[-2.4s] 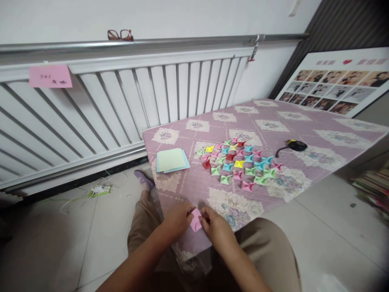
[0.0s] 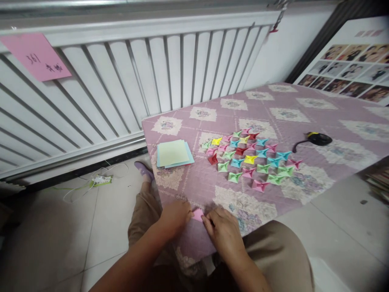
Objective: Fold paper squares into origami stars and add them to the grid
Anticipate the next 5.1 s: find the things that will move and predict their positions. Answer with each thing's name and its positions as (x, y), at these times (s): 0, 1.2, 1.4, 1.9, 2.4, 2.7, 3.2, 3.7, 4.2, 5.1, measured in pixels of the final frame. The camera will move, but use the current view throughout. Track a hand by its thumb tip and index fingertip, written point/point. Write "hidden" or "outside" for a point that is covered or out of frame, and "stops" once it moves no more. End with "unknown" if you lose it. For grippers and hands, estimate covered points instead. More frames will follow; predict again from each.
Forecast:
left hand: (192, 213)/(189, 215) (192, 213)/(188, 211) (192, 213)/(188, 211) (198, 219)/(198, 217) (196, 225)/(202, 218) (196, 228)/(200, 219) (189, 224)/(192, 218) (187, 223)/(193, 217) (184, 222)/(193, 217) (183, 220)/(188, 206)
right hand: (204, 215)/(208, 223) (204, 214)/(210, 224) (205, 215)/(210, 225) (205, 216)/(208, 220) (207, 222)/(203, 216) (199, 236)/(197, 216) (207, 232)/(200, 219) unknown

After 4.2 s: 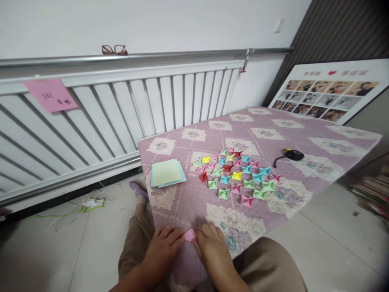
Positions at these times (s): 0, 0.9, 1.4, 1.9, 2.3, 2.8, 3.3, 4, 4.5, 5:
pink origami paper: (190, 235) (185, 235) (187, 232) (187, 229) (186, 230) (190, 230) (191, 236) (196, 245) (202, 252) (199, 255)
left hand: (176, 244)/(185, 237) (175, 241)/(179, 226) (181, 234)/(185, 222) (185, 231)/(188, 221) (185, 233)/(188, 221) (185, 235)/(188, 221) (191, 240)/(198, 238) (192, 248)/(200, 254) (198, 265)/(198, 261) (198, 264)/(198, 263)
right hand: (196, 238)/(195, 238) (193, 237)/(191, 239) (194, 235)/(193, 240) (191, 233)/(192, 240) (192, 232)/(191, 238) (193, 228)/(191, 233) (195, 238)/(194, 243) (198, 256)/(190, 250) (198, 258)/(196, 258) (196, 264)/(190, 255)

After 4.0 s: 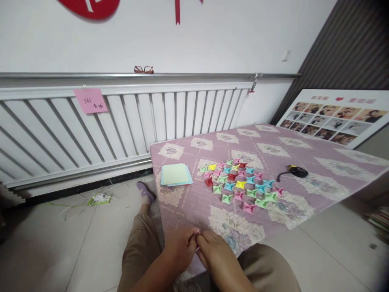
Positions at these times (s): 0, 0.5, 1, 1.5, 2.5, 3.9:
pink origami paper: (202, 233) (206, 239) (204, 240) (201, 242) (202, 246) (199, 238)
left hand: (197, 236)/(204, 243) (203, 245)/(203, 245) (203, 247)/(202, 248) (204, 246)/(204, 253) (203, 251)/(201, 260) (202, 243)/(201, 249)
right hand: (201, 247)/(194, 240) (203, 243)/(200, 244) (202, 245)/(196, 239) (199, 244)/(195, 240) (204, 236)/(205, 247) (203, 240)/(206, 254)

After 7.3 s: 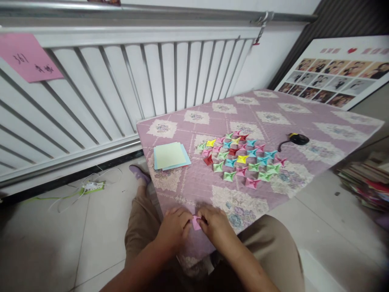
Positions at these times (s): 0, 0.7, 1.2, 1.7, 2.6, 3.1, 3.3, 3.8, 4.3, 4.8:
left hand: (190, 223)/(194, 221) (195, 216)/(195, 218) (195, 217)/(194, 218) (194, 219)/(193, 220) (193, 224)/(193, 223) (192, 231)/(198, 222) (193, 232)/(198, 222) (194, 238)/(198, 224) (192, 239)/(198, 224) (194, 219)/(193, 217)
right hand: (200, 218)/(198, 220) (202, 223)/(202, 224) (203, 222)/(202, 224) (202, 220)/(202, 226) (203, 231)/(197, 225) (208, 235)/(199, 222) (208, 236)/(199, 224) (197, 244)/(200, 227) (205, 222)/(203, 226) (205, 220)/(206, 216)

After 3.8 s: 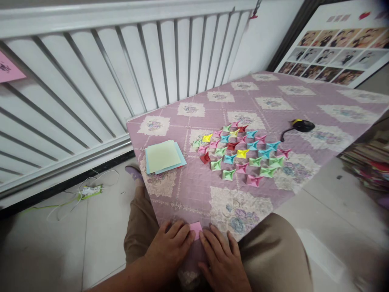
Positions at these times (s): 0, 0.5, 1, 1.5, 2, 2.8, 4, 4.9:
left hand: (191, 250)/(195, 233) (190, 251)/(195, 234) (190, 227)/(190, 224) (190, 230)/(190, 225) (191, 227)/(192, 228) (193, 238)/(195, 241) (189, 234)/(189, 242) (189, 228)/(188, 235)
right hand: (195, 256)/(197, 236) (202, 231)/(201, 236) (203, 228)/(203, 224) (204, 230)/(200, 219) (203, 228)/(200, 232) (198, 237)/(193, 234) (199, 229)/(204, 235) (198, 224)/(203, 233)

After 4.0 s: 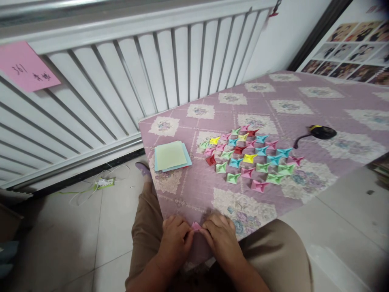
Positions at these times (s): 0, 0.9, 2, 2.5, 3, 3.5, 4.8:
left hand: (190, 229)/(190, 236) (191, 224)/(189, 230) (192, 229)/(187, 228) (196, 230)/(188, 225) (196, 230)/(190, 223) (192, 230)/(190, 226) (191, 225)/(193, 231)

